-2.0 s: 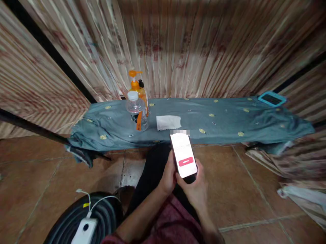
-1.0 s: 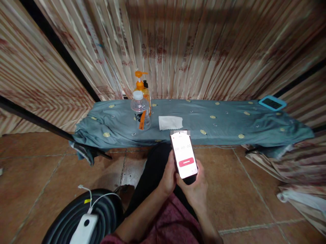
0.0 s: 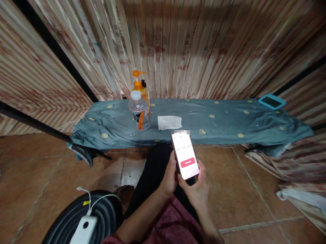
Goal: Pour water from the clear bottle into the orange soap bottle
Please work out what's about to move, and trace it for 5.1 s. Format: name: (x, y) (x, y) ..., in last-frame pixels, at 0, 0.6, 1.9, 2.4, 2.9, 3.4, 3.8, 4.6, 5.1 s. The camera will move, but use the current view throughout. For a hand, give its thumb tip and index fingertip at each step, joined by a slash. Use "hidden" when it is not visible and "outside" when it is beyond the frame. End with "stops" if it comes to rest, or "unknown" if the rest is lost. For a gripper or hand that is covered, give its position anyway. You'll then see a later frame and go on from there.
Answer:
black smartphone: (185, 156) (184, 157) (188, 154) (218, 139) (231, 129) (237, 124) (237, 123) (240, 121) (242, 119)
left hand: (172, 156)/(180, 146) (172, 157)/(179, 147) (178, 157)/(182, 145) (177, 152)/(180, 148) (177, 151)/(178, 149) (176, 150)/(178, 149) stops
right hand: (179, 173)/(195, 160) (178, 174)/(194, 160) (183, 171)/(196, 159) (212, 146)/(221, 145) (226, 135)/(236, 136) (232, 128)/(242, 130) (232, 127)/(241, 130) unknown

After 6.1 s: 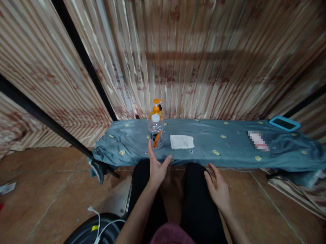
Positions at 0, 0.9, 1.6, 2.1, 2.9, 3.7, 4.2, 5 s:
left hand: (171, 155)/(151, 141) (161, 131)/(149, 121) (163, 134)/(149, 125) stops
right hand: (206, 173)/(209, 164) (150, 119)/(156, 117) (152, 119)/(154, 117) (153, 122)/(157, 115) (152, 121)/(155, 114) (150, 121)/(155, 111) (150, 121)/(157, 110) (153, 121)/(157, 110)

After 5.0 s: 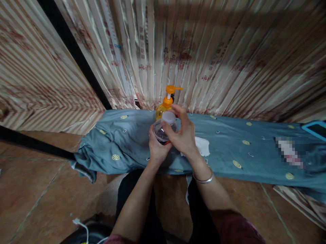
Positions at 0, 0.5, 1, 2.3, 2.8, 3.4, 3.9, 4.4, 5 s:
white bottle cap: (169, 118) (168, 118) (198, 118) (241, 159) (248, 163) (248, 163) (248, 163) hidden hidden
orange soap bottle: (162, 112) (162, 112) (162, 112) (162, 112) (162, 112) (161, 113) (181, 116) (203, 131) (196, 144)
orange pump dispenser with tube: (169, 96) (169, 96) (169, 96) (169, 96) (169, 96) (168, 97) (194, 95) (227, 101) (212, 124)
left hand: (174, 139)/(155, 124) (174, 140)/(155, 124) (174, 140)/(154, 124) (174, 140)/(153, 123) (173, 140)/(152, 123) (174, 140)/(152, 123) (173, 140)/(150, 122) (181, 153)/(160, 131) (198, 159)/(187, 141)
right hand: (163, 124)/(171, 106) (162, 123)/(173, 104) (195, 121)/(200, 111) (236, 158)/(242, 153) (189, 122)/(192, 112) (162, 107)/(166, 102) (184, 104)/(188, 100) (212, 110)/(216, 105) (231, 146)/(229, 128)

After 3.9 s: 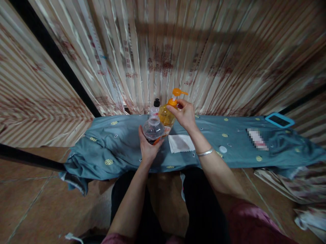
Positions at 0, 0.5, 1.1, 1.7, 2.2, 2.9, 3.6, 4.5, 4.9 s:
orange soap bottle: (166, 117) (184, 127) (183, 140) (182, 141) (182, 140) (184, 141) (180, 141) (186, 146) (186, 146)
orange pump dispenser with tube: (174, 99) (199, 102) (193, 122) (193, 124) (192, 122) (194, 124) (192, 121) (205, 131) (203, 130)
left hand: (163, 139)/(140, 124) (169, 148)/(148, 130) (185, 153)/(174, 139) (184, 154)/(174, 139) (184, 153)/(174, 140) (186, 154)/(176, 141) (185, 154)/(175, 141) (188, 159)/(178, 144) (188, 159)/(178, 143)
right hand: (167, 106)/(171, 103) (189, 109)/(193, 105) (205, 136)/(204, 123) (219, 151)/(219, 145) unknown

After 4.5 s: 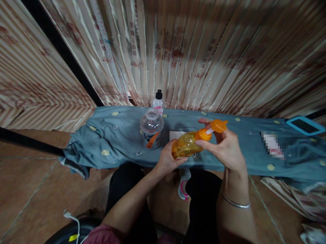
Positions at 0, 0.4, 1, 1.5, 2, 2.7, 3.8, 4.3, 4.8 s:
orange pump dispenser with tube: (208, 132) (206, 131) (203, 127) (203, 127) (203, 126) (224, 123) (238, 121) (244, 121) outside
right hand: (195, 143)/(203, 130) (194, 144)/(202, 131) (196, 140)/(198, 128) (196, 138)/(198, 126) (192, 136)/(193, 127) (203, 134)/(209, 121) (223, 127)/(227, 116) (231, 123)/(233, 116) outside

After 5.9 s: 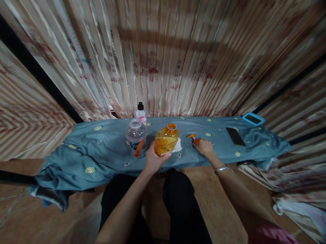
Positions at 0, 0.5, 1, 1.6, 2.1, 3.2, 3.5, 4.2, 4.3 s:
clear plastic water bottle: (137, 138) (137, 138) (137, 138) (137, 138) (137, 138) (169, 152) (200, 160) (196, 150) (196, 149)
orange soap bottle: (166, 140) (167, 131) (172, 127) (169, 131) (176, 130) (176, 130) (176, 130) (170, 130) (169, 130)
left hand: (170, 153)/(160, 141) (172, 144)/(162, 134) (172, 141)/(165, 132) (169, 147)/(157, 132) (145, 152)/(119, 140) (187, 166)/(176, 155) (200, 172)/(185, 142) (173, 140)/(164, 125) (172, 140)/(164, 126)
right hand: (193, 144)/(198, 142) (196, 144)/(200, 140) (173, 145)/(176, 137) (173, 146)/(177, 139) (150, 159)/(152, 147) (188, 165)/(169, 164) (211, 177)/(194, 169) (210, 169)/(201, 161) (209, 168)/(200, 160)

